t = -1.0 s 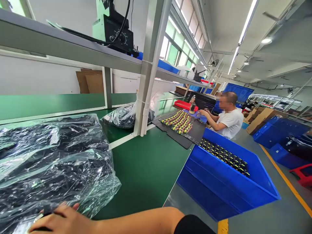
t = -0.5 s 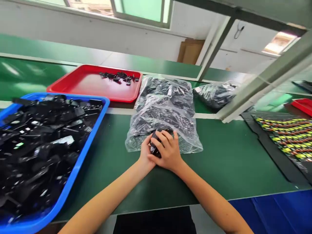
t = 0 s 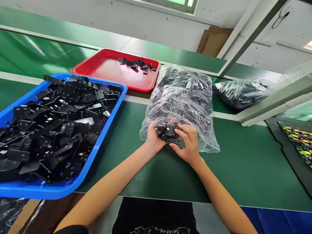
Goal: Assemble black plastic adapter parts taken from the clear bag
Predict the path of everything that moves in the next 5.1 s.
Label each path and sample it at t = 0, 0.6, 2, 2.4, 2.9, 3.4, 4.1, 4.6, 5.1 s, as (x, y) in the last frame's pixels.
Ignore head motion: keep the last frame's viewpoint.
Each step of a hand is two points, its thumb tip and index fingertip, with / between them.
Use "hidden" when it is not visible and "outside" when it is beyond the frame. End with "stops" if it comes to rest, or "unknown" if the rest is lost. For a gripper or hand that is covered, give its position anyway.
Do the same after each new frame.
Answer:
handful of black plastic adapter parts: (167, 132) (170, 135) (171, 136) (170, 136) (171, 137) (170, 137) (169, 137) (171, 139) (169, 136)
small stack of black plastic adapter parts: hidden hidden hidden (192, 138) (190, 136) (199, 138) (191, 142) (197, 138) (188, 145)
left hand: (160, 119)/(170, 117) (165, 123)/(175, 122) (166, 123)/(176, 121) (168, 123)/(178, 123) (167, 123)/(177, 124) (166, 123)/(177, 122) (165, 122)/(176, 121) (166, 122)/(178, 122) (161, 120)/(173, 119)
right hand: (170, 143)/(174, 130) (194, 137)/(190, 136) (180, 130)/(179, 130) (183, 136)/(184, 136) (192, 128)/(191, 133) (200, 127)/(198, 131) (186, 132)/(188, 137) (200, 126)/(195, 130) (180, 136)/(181, 139)

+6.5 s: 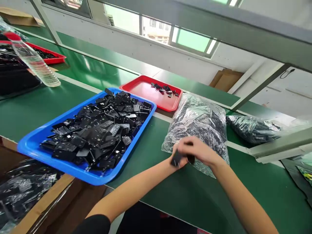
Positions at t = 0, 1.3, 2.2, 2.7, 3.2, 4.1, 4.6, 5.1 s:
handful of black plastic adapter parts: hidden (198, 162) (197, 165) (194, 163) (191, 156) (192, 153) (190, 158) (191, 158)
small stack of black plastic adapter parts: (191, 158) (221, 166) (206, 181) (208, 133) (204, 165) (202, 170) (216, 171) (213, 171)
right hand: (180, 149)/(182, 152) (211, 159)/(208, 158) (195, 179)/(192, 179) (197, 129)/(197, 130) (196, 161)/(195, 158) (198, 164)/(196, 166) (207, 164)/(207, 161) (190, 168)/(189, 160)

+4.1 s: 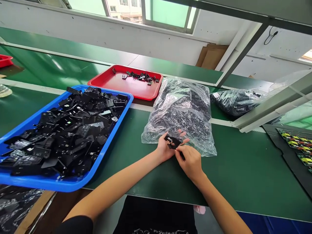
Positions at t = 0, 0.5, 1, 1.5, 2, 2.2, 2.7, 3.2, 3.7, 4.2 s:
small stack of black plastic adapter parts: (181, 155) (193, 152) (190, 153) (188, 154) (186, 155) (182, 159) (177, 157) stops
right hand: (177, 149)/(176, 151) (184, 148)/(184, 145) (171, 155)/(170, 147) (172, 153)/(172, 147) (179, 151)/(180, 157) (176, 156)/(178, 163) (172, 155)/(175, 159) (172, 154)/(175, 147) (172, 154)/(176, 152) (174, 155)/(173, 155)

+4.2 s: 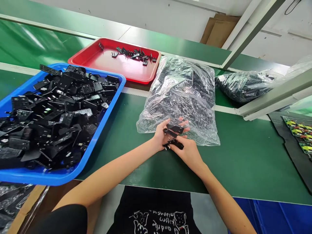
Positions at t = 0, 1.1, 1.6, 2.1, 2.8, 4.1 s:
handful of black plastic adapter parts: (174, 131) (164, 146) (170, 140) (175, 136) (175, 130) (178, 132)
small stack of black plastic adapter parts: (176, 144) (108, 145) (99, 98) hidden hidden hidden
left hand: (171, 119)/(183, 119) (157, 116)/(171, 109) unknown
right hand: (172, 144)/(171, 145) (110, 140)/(105, 146) (76, 81)/(91, 89) (157, 130)/(158, 131) (179, 133)/(174, 133) (181, 131)/(181, 131)

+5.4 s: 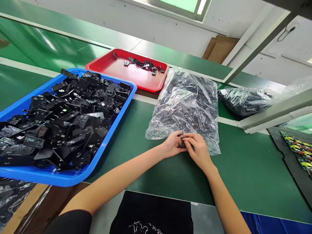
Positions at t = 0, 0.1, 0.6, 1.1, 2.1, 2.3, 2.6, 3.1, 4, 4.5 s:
handful of black plastic adapter parts: (182, 142) (182, 142) (182, 144) (183, 143) (189, 141) (190, 139) (189, 140) (188, 141) (182, 143) (185, 143)
left hand: (182, 132)/(191, 137) (182, 132)/(192, 137) (185, 134)/(191, 139) (184, 133)/(190, 137) (189, 137)/(194, 137) (191, 134)/(193, 137) (189, 133)/(192, 139) (186, 130)/(193, 139) (185, 132)/(191, 133) (187, 134)/(190, 133)
right hand: (186, 142)/(182, 141) (186, 142)/(182, 141) (186, 142)/(181, 141) (186, 139)/(183, 140) (195, 135)/(192, 135) (196, 136)/(193, 134) (196, 136)/(193, 135) (194, 138)/(191, 137) (183, 144)/(181, 142) (191, 140)/(189, 140)

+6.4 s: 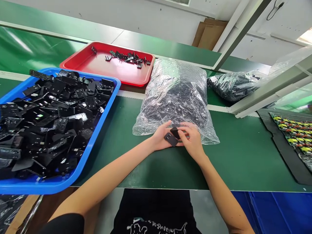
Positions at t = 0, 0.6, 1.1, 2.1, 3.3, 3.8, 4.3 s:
handful of black plastic adapter parts: (173, 136) (172, 135) (167, 142) hidden hidden hidden hidden
left hand: (172, 121)/(186, 128) (175, 124)/(186, 128) (176, 129)/(173, 140) (40, 110)/(44, 103) (164, 136)/(168, 123) (166, 117)/(166, 112) unknown
right hand: (180, 130)/(177, 129) (198, 127)/(204, 112) (176, 127)/(177, 117) (163, 121)/(167, 109) (179, 109)/(174, 111) unknown

